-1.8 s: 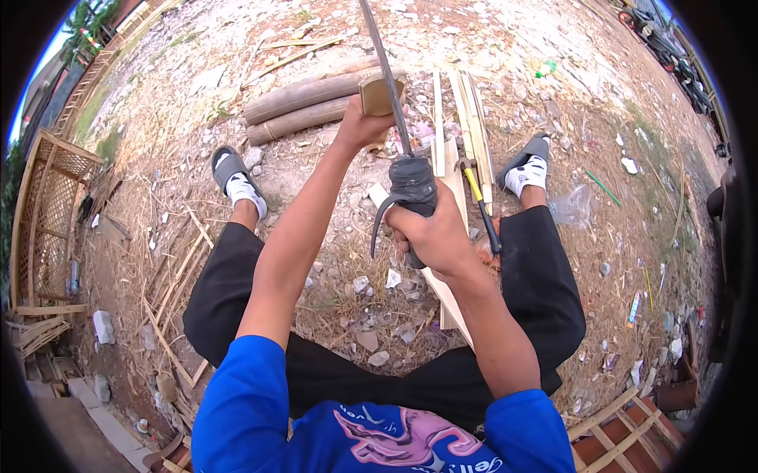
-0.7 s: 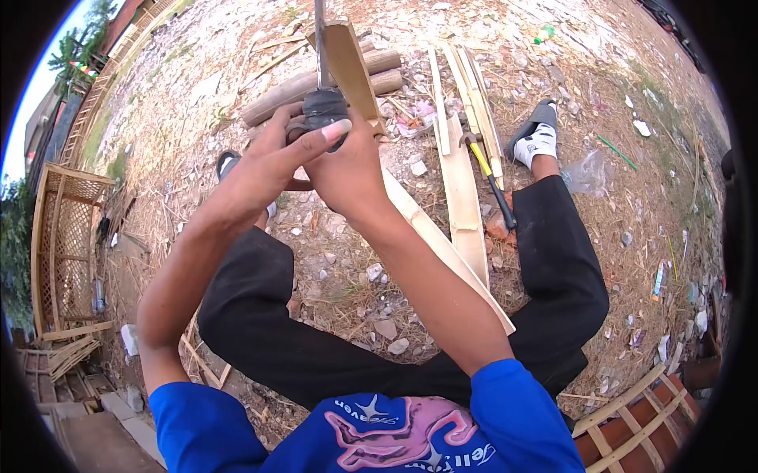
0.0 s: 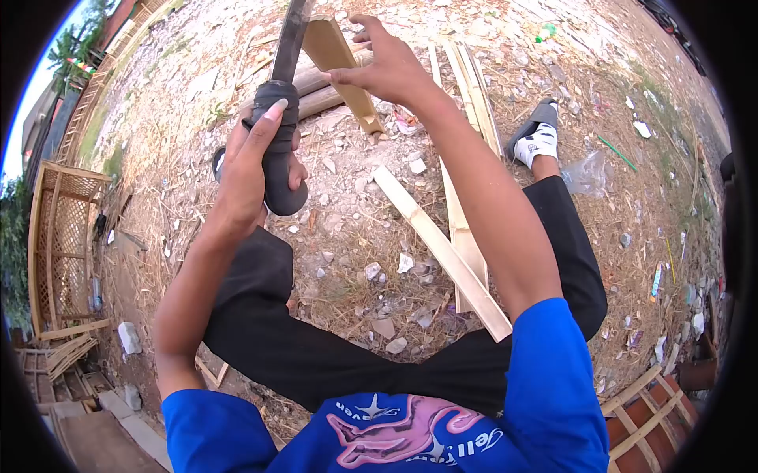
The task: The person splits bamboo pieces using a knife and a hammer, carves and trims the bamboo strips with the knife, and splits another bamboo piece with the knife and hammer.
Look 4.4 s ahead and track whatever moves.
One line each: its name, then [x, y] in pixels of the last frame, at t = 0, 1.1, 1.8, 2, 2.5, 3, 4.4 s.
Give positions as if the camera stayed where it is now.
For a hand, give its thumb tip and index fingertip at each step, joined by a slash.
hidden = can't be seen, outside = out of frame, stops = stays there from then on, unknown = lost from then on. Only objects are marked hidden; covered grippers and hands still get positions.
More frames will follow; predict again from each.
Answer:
machete with black wrapped handle: [284, 66] [265, 57] [267, 62] [266, 63] [253, 59] [293, 44] [285, 48]
wide bamboo piece: [347, 83] [345, 86] [345, 87] [344, 88] [331, 77] [362, 73] [322, 81]
yellow-handled claw hammer: [484, 172] [484, 172] [484, 172] [484, 172] [484, 172] [488, 165] outside
left hand: [276, 107]/[291, 115] [233, 92]/[248, 116] [234, 104]/[248, 108] [234, 101]/[249, 113] [234, 78]/[241, 96] [260, 74]/[266, 93] [262, 80]/[260, 89]
right hand: [337, 60]/[360, 25] [314, 55]/[336, 57] [308, 61]/[337, 59] [313, 58]/[334, 61] [429, 130]/[444, 107] [493, 196]/[506, 185] outside/[516, 15]

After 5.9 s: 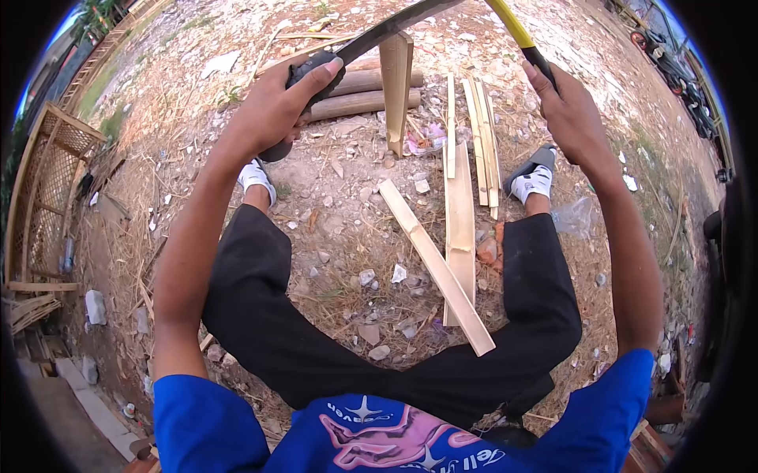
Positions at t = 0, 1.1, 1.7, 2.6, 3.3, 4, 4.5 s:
yellow-handled claw hammer: [516, 30] [539, 16] [489, 37] [540, 12] [479, 49] [479, 74] [522, 20]
left hand: [333, 65]/[315, 87] [356, 65]/[322, 97] [352, 70]/[328, 88] [347, 67]/[319, 92] [348, 70]/[318, 95] [336, 68]/[313, 96] [357, 73]/[320, 105]
right hand: [527, 66]/[537, 87] [540, 57]/[538, 92] [507, 79]/[524, 103] [539, 53]/[539, 77] [504, 92]/[521, 114] [503, 109]/[520, 129] [531, 60]/[537, 89]

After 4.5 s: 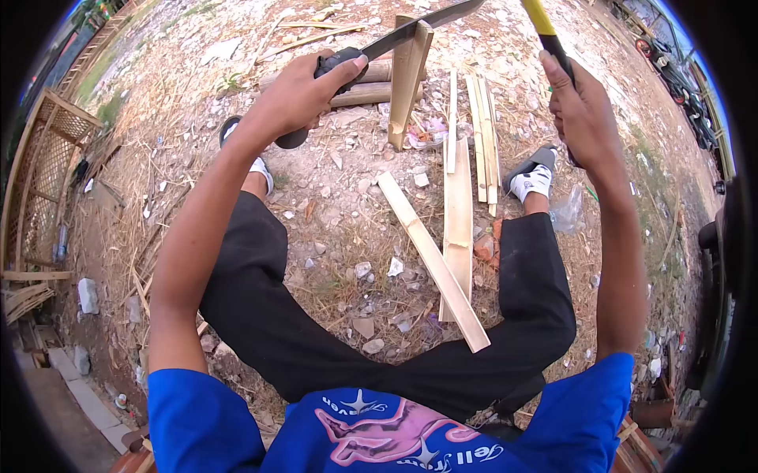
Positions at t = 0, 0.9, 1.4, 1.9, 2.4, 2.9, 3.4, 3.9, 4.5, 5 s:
machete with black wrapped handle: [381, 46] [384, 55] [382, 60] [385, 61] [383, 61] [394, 78] [400, 69] [396, 67] [392, 71] [397, 75]
yellow-handled claw hammer: [541, 21] [578, 29] [527, 55] [505, 57] [481, 58] [480, 69] [560, 42] [508, 64] [479, 86] [486, 68]
left hand: [368, 62]/[327, 93] [374, 72]/[337, 93] [367, 78]/[336, 99] [366, 75]/[338, 96] [374, 79]/[347, 90] [384, 95]/[355, 103] [385, 85]/[359, 96] [377, 85]/[350, 93] [375, 87]/[347, 89] [383, 91]/[358, 98]
right hand: [544, 61]/[547, 90] [565, 34]/[572, 75] [516, 99]/[519, 122] [503, 90]/[515, 113] [489, 91]/[502, 113] [488, 96]/[500, 119] [546, 44]/[553, 77] [507, 101]/[511, 121] [486, 119]/[495, 134] [493, 102]/[503, 118]

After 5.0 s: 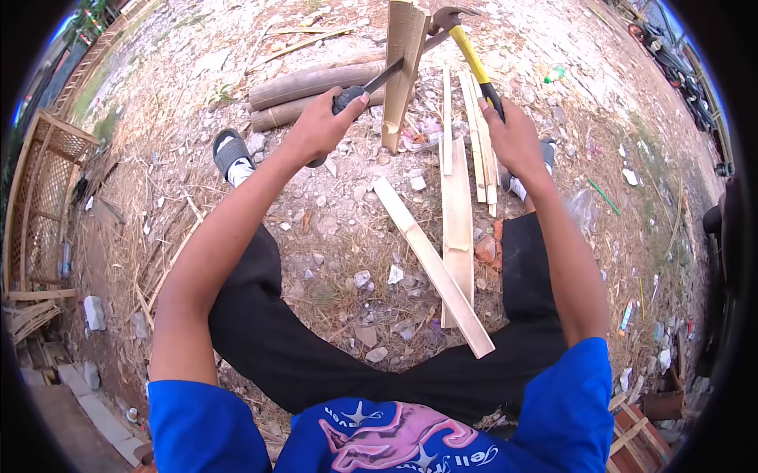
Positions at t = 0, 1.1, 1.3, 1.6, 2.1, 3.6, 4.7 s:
machete with black wrapped handle: [381, 79] [381, 89] [371, 90] [384, 96] [387, 95] [376, 102] [369, 113]
yellow-handled claw hammer: [475, 64] [567, 54] [477, 92] [468, 82] [468, 110] [537, 52] [443, 110]
left hand: [366, 97]/[343, 106] [362, 110]/[345, 112] [349, 115]/[334, 116] [367, 116]/[348, 117] [370, 114]/[352, 115] [361, 125]/[344, 130] [356, 134]/[340, 143]
right hand: [484, 100]/[496, 117] [538, 85]/[512, 105] [479, 121]/[485, 141] [470, 112]/[478, 131] [477, 138]/[491, 151] [526, 84]/[517, 112] [453, 139]/[464, 155]

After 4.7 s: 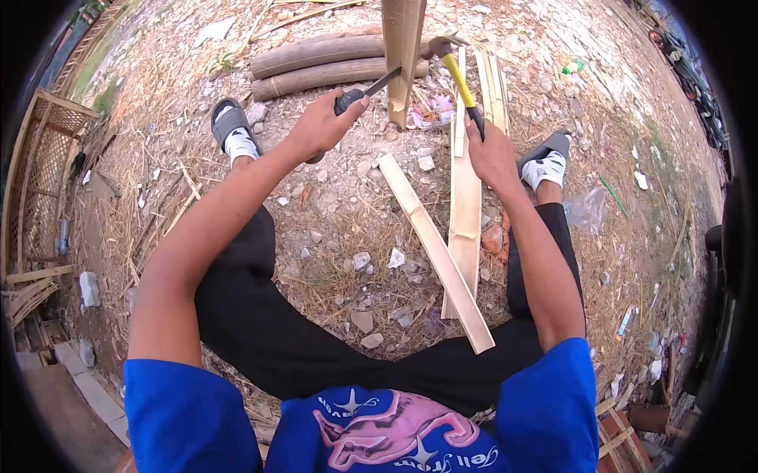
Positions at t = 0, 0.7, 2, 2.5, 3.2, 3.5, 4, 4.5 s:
yellow-handled claw hammer: [462, 88] [514, 34] [451, 129] [471, 82] [459, 133] [462, 89] [455, 105] [455, 87]
left hand: [364, 106]/[346, 115] [370, 113]/[350, 118] [368, 96]/[353, 104] [376, 108]/[361, 115] [370, 106]/[356, 114] [378, 119]/[360, 125] stops
right hand: [470, 120]/[481, 138] [509, 68]/[509, 93] [463, 152]/[473, 163] [474, 111]/[482, 122] [466, 152]/[473, 165] [459, 115]/[466, 130] [460, 133]/[468, 145] [457, 117]/[467, 129]

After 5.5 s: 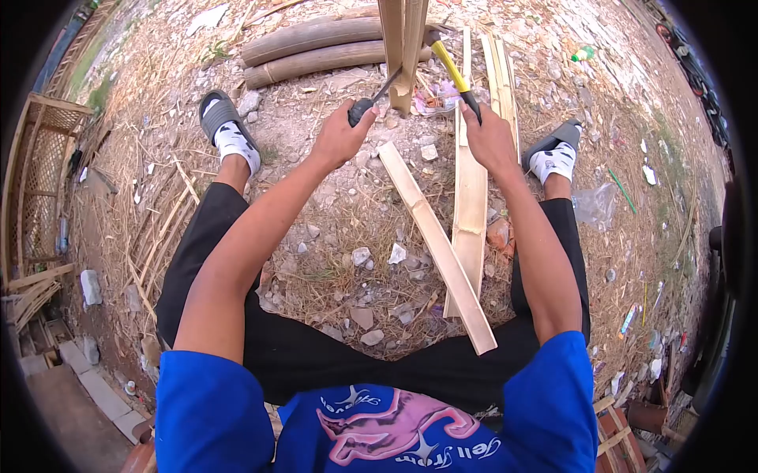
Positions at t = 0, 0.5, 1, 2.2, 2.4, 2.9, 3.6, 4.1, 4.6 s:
machete with black wrapped handle: [384, 89] [410, 119] [388, 107] [386, 101] [383, 100] [391, 103] [385, 93] [391, 111] [399, 99]
wide bamboo piece: [403, 45] [482, 105] [425, 52] [400, 52] [397, 55] [412, 49] [401, 50] [462, 62] [418, 56]
yellow-handled claw hammer: [456, 74] [442, 84] [451, 97] [493, 43] [469, 74] [450, 86] [466, 89] [440, 82] [467, 69]
left hand: [377, 110]/[360, 115] [395, 140]/[373, 137] [381, 128]/[364, 131] [375, 122]/[359, 128] [375, 122]/[359, 125] [390, 120]/[374, 129] [381, 109]/[365, 120] [395, 128]/[374, 133] [398, 115]/[385, 128]
right hand: [464, 106]/[474, 118] [453, 119]/[461, 127] [462, 127]/[473, 137] [483, 72]/[490, 92] [464, 101]/[472, 116] [458, 117]/[466, 129] [471, 115]/[480, 126] [452, 108]/[463, 111] [469, 103]/[477, 114]

